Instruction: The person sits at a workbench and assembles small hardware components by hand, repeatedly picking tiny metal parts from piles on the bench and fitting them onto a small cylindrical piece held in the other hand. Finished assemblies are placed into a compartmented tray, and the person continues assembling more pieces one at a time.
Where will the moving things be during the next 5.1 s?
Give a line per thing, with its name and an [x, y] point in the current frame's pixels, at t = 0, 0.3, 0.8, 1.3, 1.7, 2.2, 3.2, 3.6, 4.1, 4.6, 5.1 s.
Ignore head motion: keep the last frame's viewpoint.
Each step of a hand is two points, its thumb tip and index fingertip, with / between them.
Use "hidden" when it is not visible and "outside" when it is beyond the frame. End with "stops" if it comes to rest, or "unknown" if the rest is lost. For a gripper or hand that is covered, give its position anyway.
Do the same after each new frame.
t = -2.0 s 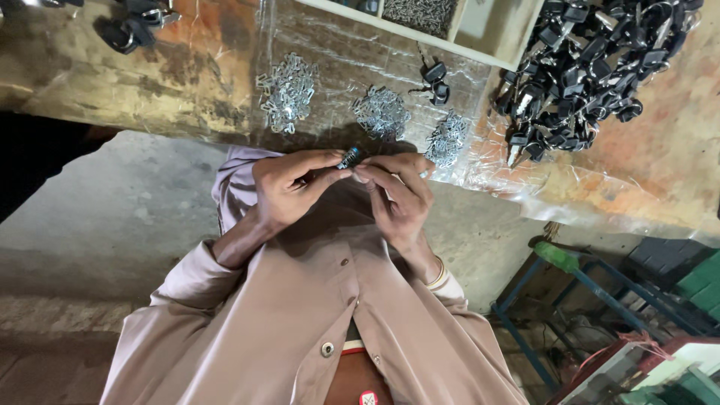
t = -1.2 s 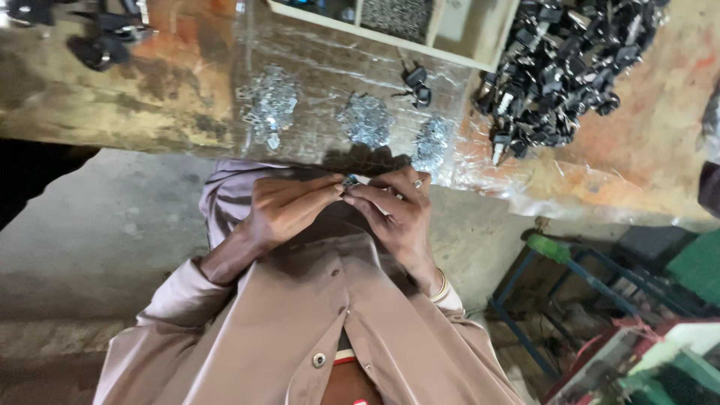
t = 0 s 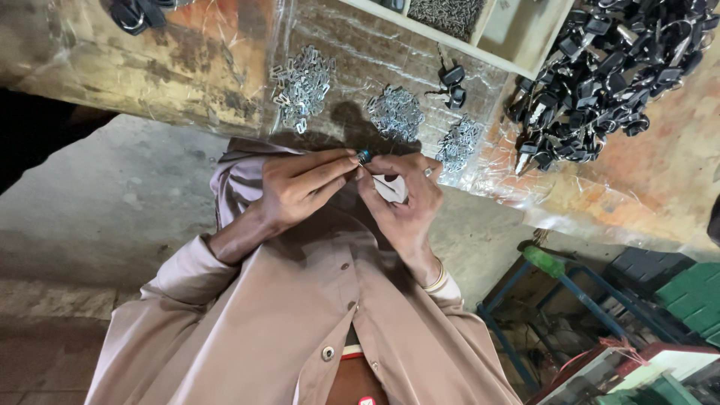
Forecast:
blue-tipped lock cylinder: [361, 158] [368, 176] [351, 167] [349, 164] [391, 182] hidden hidden hidden hidden hidden hidden
black-headed keys on a ring: [452, 84] [452, 84] [476, 97] [402, 162] [423, 173] hidden hidden hidden hidden hidden hidden
black-headed keys on a ring: hidden hidden hidden hidden hidden hidden [515, 111] [530, 104] [476, 104] [468, 79] [468, 79]
left hand: [344, 173]/[351, 159] [352, 189]/[355, 179] [348, 171]/[346, 155] [338, 155]/[348, 148] [366, 193]/[354, 171] [332, 152]/[329, 132] outside outside outside outside outside
right hand: [363, 173]/[380, 165] [363, 186]/[376, 168] [458, 102]/[481, 90] [395, 173]/[401, 155] [444, 169]/[431, 154] unknown

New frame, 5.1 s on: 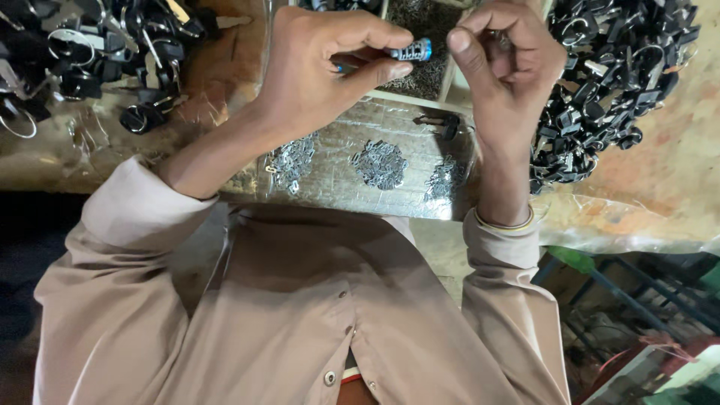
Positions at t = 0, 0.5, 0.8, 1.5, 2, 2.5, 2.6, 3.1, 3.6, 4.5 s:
left hand: [404, 64]/[406, 34] [403, 69]/[395, 40] [405, 65]/[402, 36] [407, 69]/[400, 39] [407, 73]/[397, 45] [403, 57]/[404, 27] [402, 58]/[405, 26] [402, 59]/[402, 27] [397, 59]/[395, 34] [394, 57]/[391, 41]
right hand: [448, 37]/[460, 30] [420, 57]/[417, 42] [430, 51]/[436, 31] [422, 54]/[419, 42] [410, 60]/[410, 48] [422, 54]/[433, 38] [419, 60]/[429, 40] [430, 52]/[433, 34] [429, 48]/[428, 40] [436, 42]/[425, 31]

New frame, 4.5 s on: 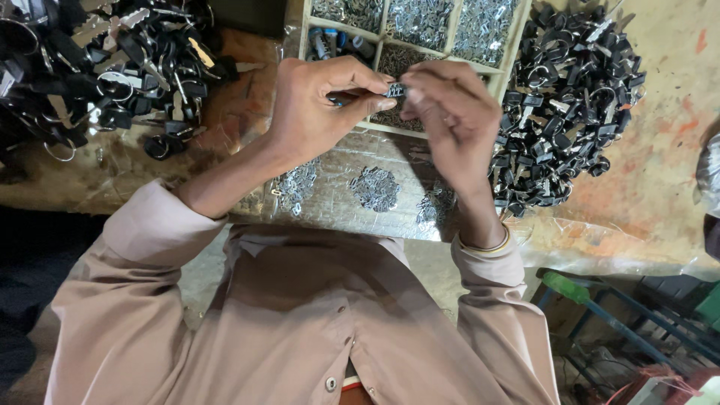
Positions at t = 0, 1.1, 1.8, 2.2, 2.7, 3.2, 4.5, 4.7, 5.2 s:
blue-tipped lock cylinder: [395, 90] [396, 85] [305, 203] [288, 219] [325, 227] [347, 225] [328, 220] [329, 218] [337, 217]
left hand: [384, 98]/[382, 85] [387, 91]/[380, 79] [298, 211]/[285, 201] [286, 228]/[275, 211] [320, 236]/[316, 221] [340, 235]/[339, 219] [325, 230]/[320, 216] [326, 228]/[320, 215] [330, 230]/[327, 219]
right hand: [420, 86]/[411, 77] [456, 145]/[463, 135] [381, 204]/[392, 194] [323, 223]/[334, 194] [362, 236]/[358, 227] [367, 231]/[365, 222] [359, 243]/[359, 238] [350, 238]/[351, 231] [341, 230]/[347, 223]

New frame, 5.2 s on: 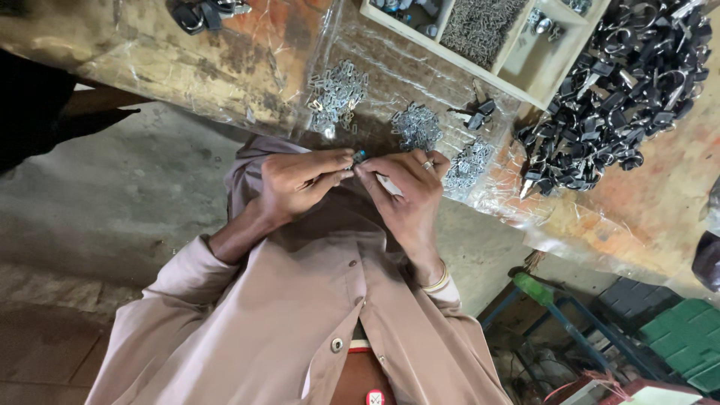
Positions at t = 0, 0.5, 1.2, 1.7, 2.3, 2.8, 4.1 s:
blue-tipped lock cylinder: [357, 158] [338, 157] [330, 160] [361, 165] [373, 183] [356, 167] [365, 166]
left hand: [345, 170]/[346, 157] [329, 168]/[328, 150] [321, 169]/[320, 152] [349, 174]/[351, 158] [356, 193]/[360, 182] [347, 176]/[344, 161] [353, 177]/[353, 164]
right hand: [359, 172]/[369, 164] [347, 178]/[357, 149] [357, 176]/[360, 159] [373, 176]/[382, 167] [398, 194]/[405, 175] [402, 199]/[426, 180] [366, 182]/[379, 171]

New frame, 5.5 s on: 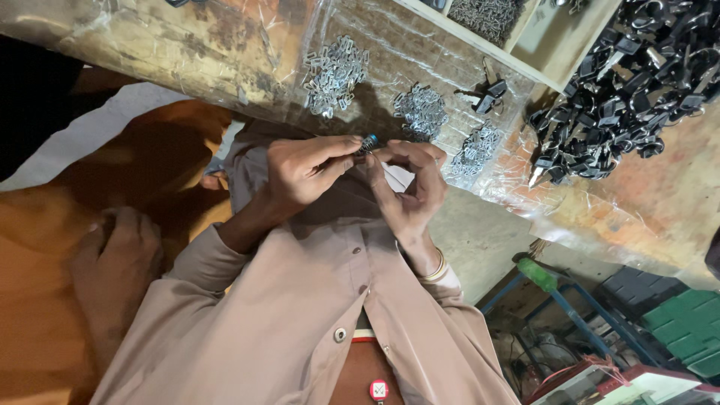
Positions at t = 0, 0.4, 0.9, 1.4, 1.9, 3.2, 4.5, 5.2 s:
blue-tipped lock cylinder: [366, 145] [362, 141] [333, 120] [365, 137] [392, 173] [386, 140] hidden hidden
black-headed keys on a ring: [488, 96] [488, 96] [488, 96] [488, 96] [488, 96] [437, 142] outside hidden
left hand: [352, 155]/[353, 140] [353, 155]/[350, 144] [329, 136]/[317, 118] [354, 150]/[354, 136] [372, 181]/[382, 173] [375, 138]/[387, 124] [389, 105]/[398, 74] outside
right hand: [372, 158]/[395, 142] [371, 165]/[368, 148] [358, 161]/[364, 152] [371, 156]/[391, 142] [375, 186]/[397, 165] [434, 153]/[453, 135] outside [553, 132]/[565, 118]

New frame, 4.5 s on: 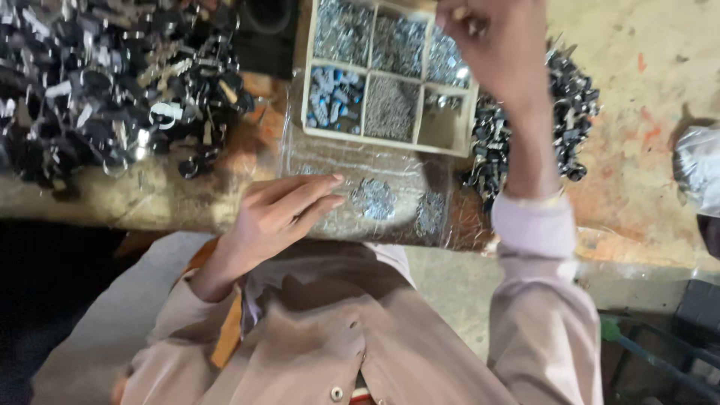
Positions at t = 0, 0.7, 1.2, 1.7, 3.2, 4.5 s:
blue-tipped lock cylinder: hidden hidden [358, 107] [384, 96] [387, 110] [383, 114]
black-headed keys on a ring: hidden hidden [491, 181] [485, 175] [418, 162] [418, 162]
left hand: [336, 201]/[333, 179] [329, 120]/[327, 118] [355, 114]/[347, 101] [389, 110]/[385, 92] [383, 120]/[381, 103] [384, 119]/[379, 105]
right hand: [455, 39]/[448, 37] [488, 185]/[491, 172] [474, 171]/[483, 163] [480, 178]/[495, 186] [408, 105]/[404, 102] [392, 120]/[390, 107]

